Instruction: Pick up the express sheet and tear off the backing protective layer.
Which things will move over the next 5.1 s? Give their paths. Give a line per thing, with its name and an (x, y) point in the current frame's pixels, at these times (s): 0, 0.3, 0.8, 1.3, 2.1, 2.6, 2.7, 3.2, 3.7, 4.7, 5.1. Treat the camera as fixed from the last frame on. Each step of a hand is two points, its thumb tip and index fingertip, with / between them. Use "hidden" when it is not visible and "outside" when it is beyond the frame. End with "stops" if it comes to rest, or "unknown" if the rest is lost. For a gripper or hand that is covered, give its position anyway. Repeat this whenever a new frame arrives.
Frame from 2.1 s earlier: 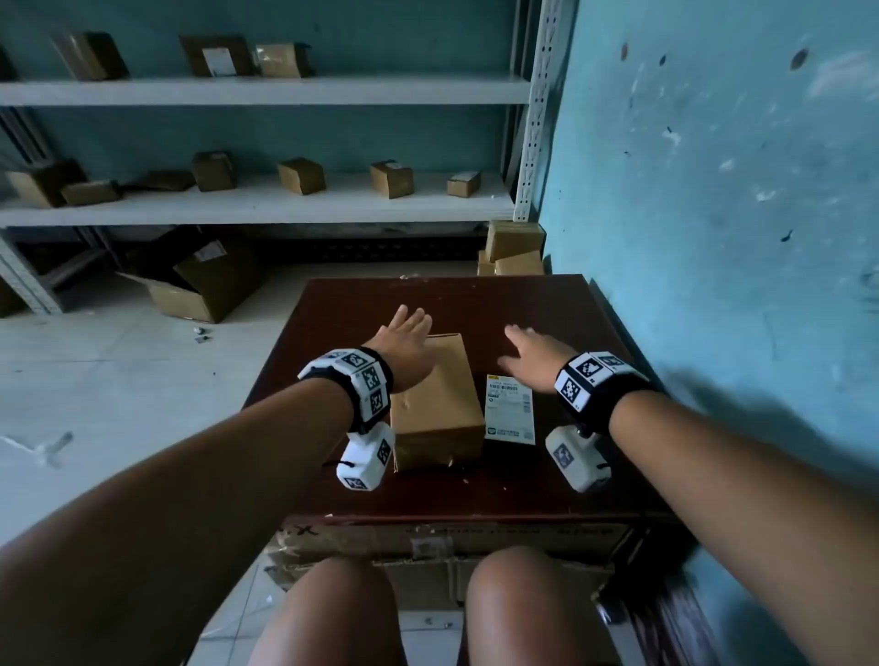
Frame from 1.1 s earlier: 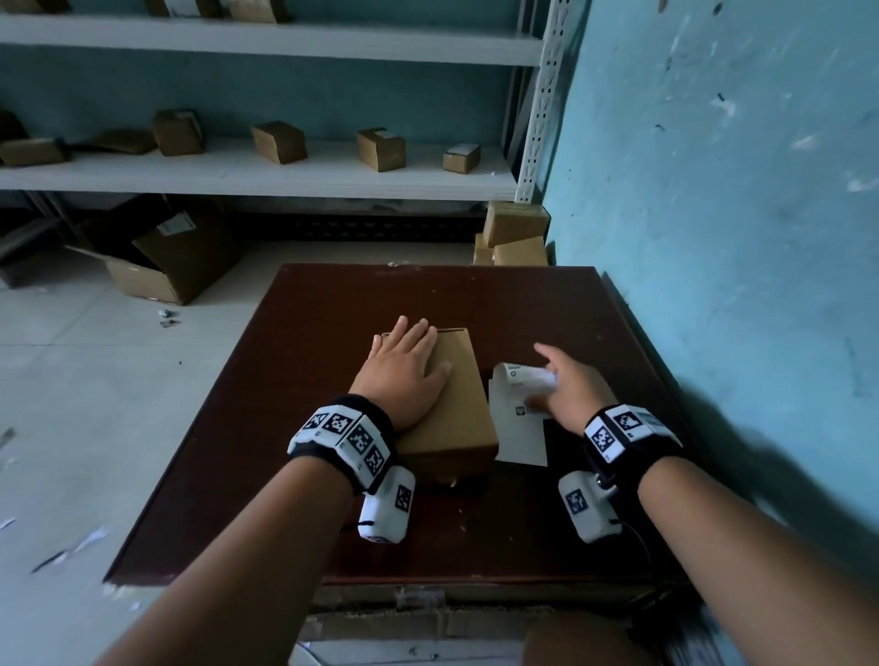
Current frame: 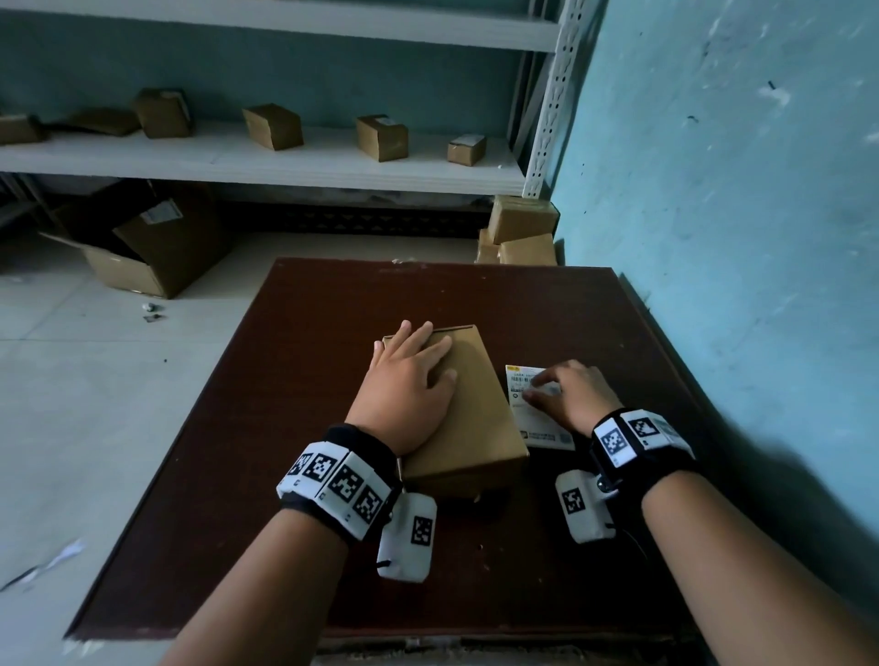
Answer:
white printed express sheet: (536, 409) (540, 408) (551, 429) (584, 358) (478, 388) (470, 404) (465, 411) (492, 415) (470, 382) (509, 388) (508, 389)
flat brown cardboard box: (460, 408) (460, 408) (460, 408) (460, 408) (455, 447) (460, 459) (460, 459) (475, 486) (479, 480) stops
left hand: (455, 364)/(451, 330) (451, 365)/(452, 331) (443, 352)/(448, 325) (458, 373)/(460, 341) (406, 366)/(434, 348) (449, 369)/(445, 337) (450, 384)/(451, 355) (449, 385)/(463, 369) (439, 342)/(434, 322) (464, 358)/(480, 371) (464, 364)/(477, 372)
right hand: (520, 397)/(536, 372) (525, 408)/(537, 357) (535, 429)/(537, 382) (573, 354)/(572, 326) (462, 393)/(466, 309) (459, 393)/(466, 315) (456, 396)/(463, 319) (488, 396)/(479, 341) (493, 349)/(499, 315) (471, 378)/(467, 357) (475, 373)/(473, 369)

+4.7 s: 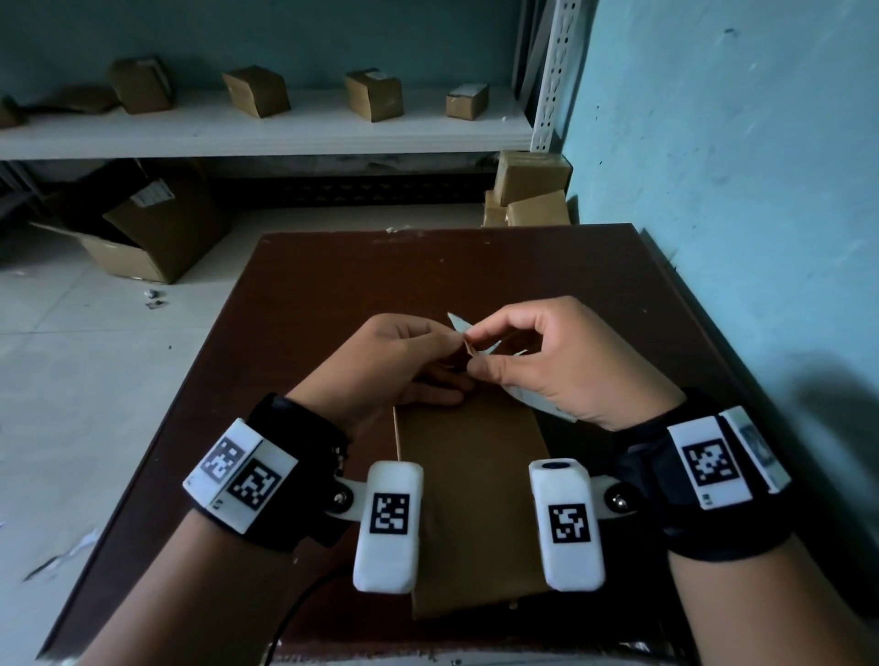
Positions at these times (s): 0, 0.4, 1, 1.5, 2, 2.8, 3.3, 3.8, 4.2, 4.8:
white printed express sheet: (508, 373) (507, 375) (497, 356) (496, 355) (497, 352) (490, 344) (484, 342) (475, 338) (474, 340) (481, 352)
left hand: (458, 337)/(477, 351) (458, 344)/(474, 353) (461, 371)/(477, 349) (466, 368)/(479, 348) (468, 363)/(479, 344) (468, 358)/(478, 341) (470, 348)/(476, 346) stops
right hand: (464, 362)/(460, 336) (470, 356)/(467, 351) (470, 367)/(478, 351) (473, 368)/(476, 351) (473, 365)/(479, 346) (477, 359)/(475, 344) (475, 360)/(468, 335) (476, 360)/(476, 341) (474, 365)/(478, 344) (476, 346)/(474, 343)

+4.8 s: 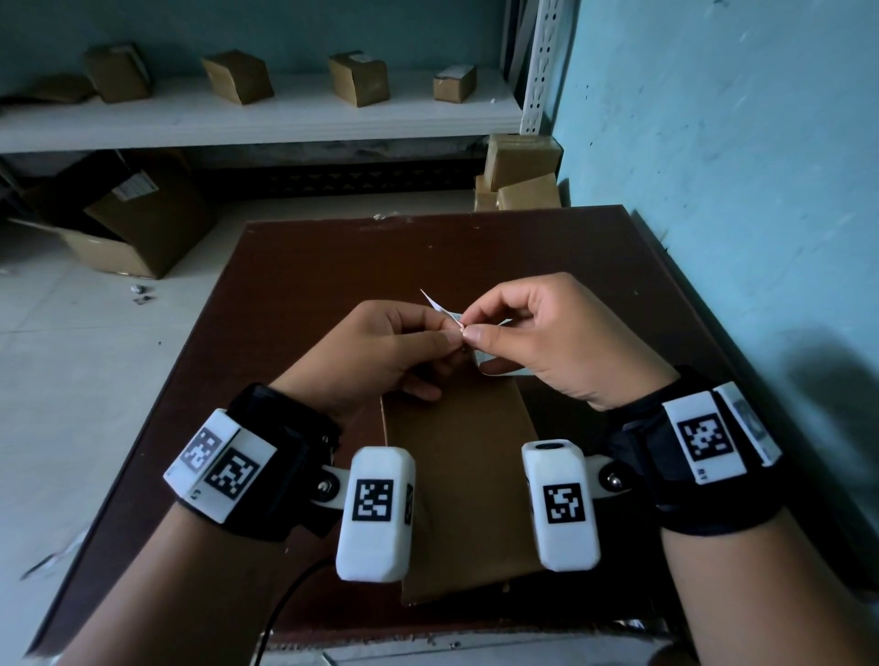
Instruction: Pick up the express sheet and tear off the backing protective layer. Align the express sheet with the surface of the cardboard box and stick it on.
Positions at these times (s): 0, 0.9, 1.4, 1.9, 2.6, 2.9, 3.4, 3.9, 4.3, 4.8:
white printed express sheet: (467, 336) (475, 346) (486, 334) (465, 307) (419, 312) (441, 340) (482, 325) stops
left hand: (458, 336)/(468, 347) (458, 328)/(471, 341) (452, 326)/(446, 328) (394, 296)/(398, 288) (376, 292)/(367, 263) (421, 310)/(422, 289) (469, 348)/(476, 337) (470, 348)/(478, 335) stops
right hand: (462, 330)/(460, 327) (464, 330)/(456, 321) (475, 325)/(458, 302) (519, 315)/(511, 295) (487, 352)/(482, 353) (487, 342)/(483, 353) (481, 352)/(474, 355) (480, 346)/(473, 353) (480, 345)/(474, 354) (486, 340)/(479, 352)

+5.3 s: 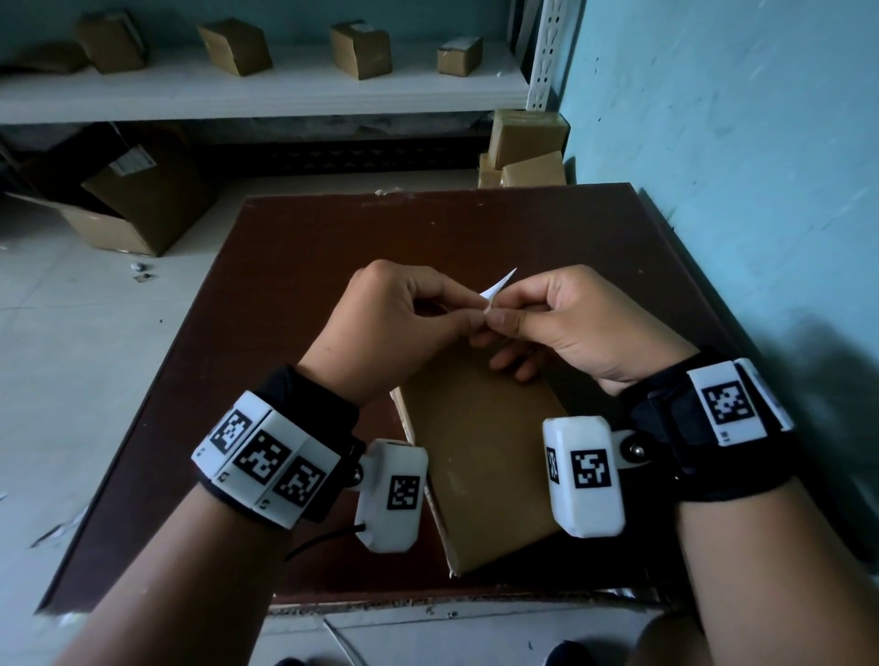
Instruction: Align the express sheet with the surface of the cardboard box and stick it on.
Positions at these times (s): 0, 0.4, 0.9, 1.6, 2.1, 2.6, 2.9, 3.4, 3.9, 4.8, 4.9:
white printed express sheet: (490, 293) (488, 291) (489, 288) (489, 291) (494, 287) (491, 288) (488, 289) (484, 283) (482, 289) (465, 267) (472, 267)
left hand: (479, 314)/(482, 302) (482, 311)/(482, 306) (472, 308)/(481, 301) (481, 311)/(483, 306) (478, 305)/(484, 305) (478, 305)/(484, 304) (469, 302)/(477, 308) (469, 299)/(478, 311) (462, 291)/(471, 305) stops
right hand: (486, 316)/(478, 324) (484, 316)/(479, 327) (484, 309)/(476, 320) (483, 313)/(476, 323) (484, 306)/(475, 322) (484, 307)/(475, 323) (482, 309)/(470, 324) (481, 307)/(476, 321) (489, 311)/(483, 323) (500, 298)/(502, 264) (503, 296)/(510, 266)

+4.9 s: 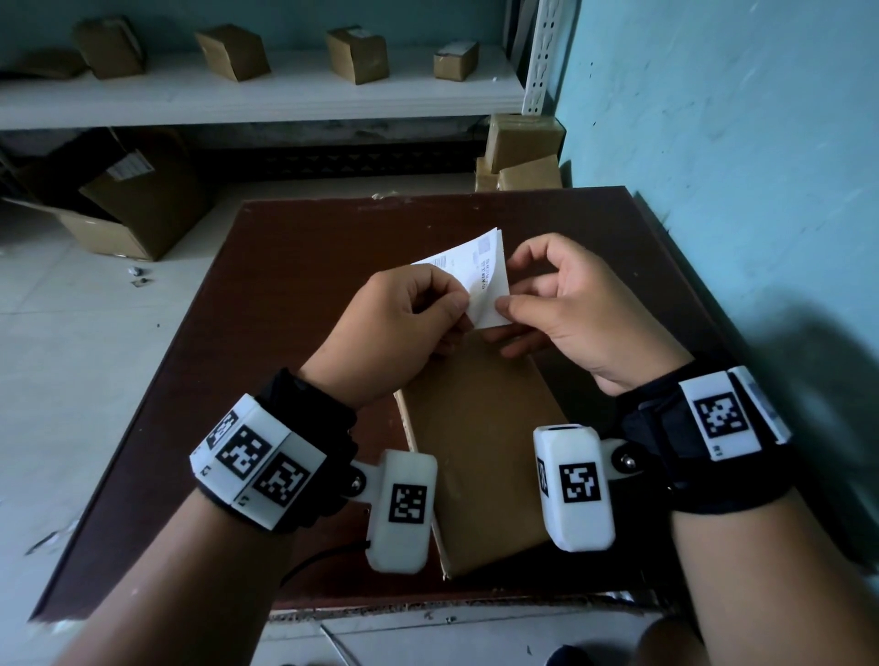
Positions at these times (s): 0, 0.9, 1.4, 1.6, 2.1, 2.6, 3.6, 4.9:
left hand: (458, 294)/(464, 312) (486, 323)/(475, 305) (481, 304)/(468, 272) (475, 298)/(465, 278) (469, 289)/(469, 291) (472, 292)/(471, 294) (472, 304)/(476, 313) (473, 292)/(477, 310)
right hand: (497, 299)/(504, 269) (490, 310)/(491, 298) (489, 306)/(473, 289) (478, 327)/(468, 292) (492, 305)/(482, 279) (486, 304)/(482, 280) (484, 310)/(484, 286) (491, 306)/(492, 295)

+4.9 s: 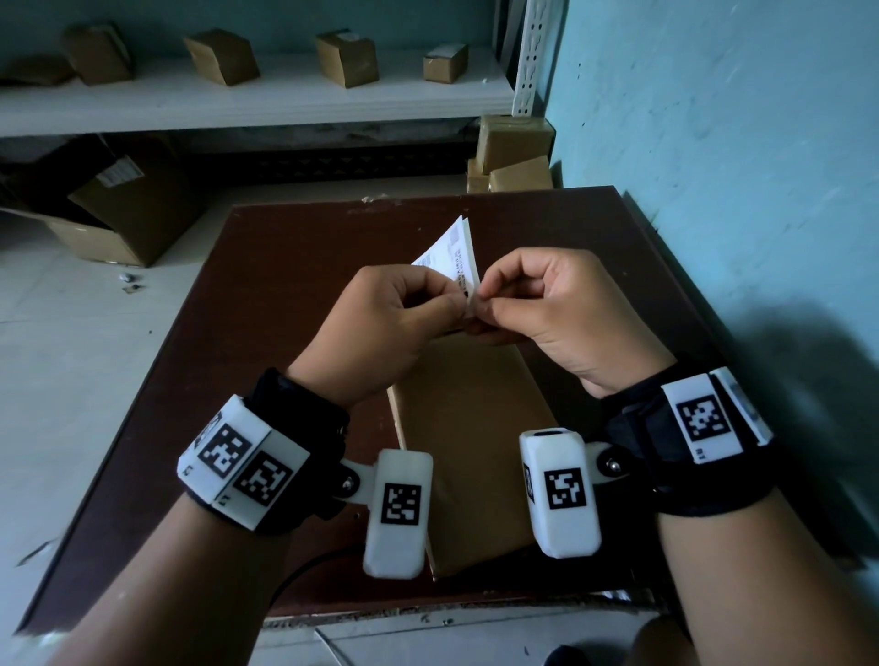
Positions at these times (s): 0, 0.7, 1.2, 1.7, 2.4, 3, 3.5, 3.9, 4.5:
white printed express sheet: (449, 258) (446, 256) (455, 262) (457, 260) (446, 256) (464, 268) (464, 262) (451, 257) (449, 268)
left hand: (459, 295)/(463, 312) (462, 293)/(472, 306) (465, 297)/(470, 309) (461, 288)/(471, 302) (465, 288)/(469, 297) (468, 291)/(471, 308) (461, 284)/(468, 303) (463, 282)/(471, 301) (436, 274)/(446, 273)
right hand: (477, 309)/(477, 298) (477, 302)/(470, 300) (481, 304)/(471, 317) (479, 299)/(468, 305) (482, 292)/(474, 300) (485, 301)/(477, 316) (480, 281)/(478, 287) (481, 287)/(468, 292) (511, 276)/(505, 267)

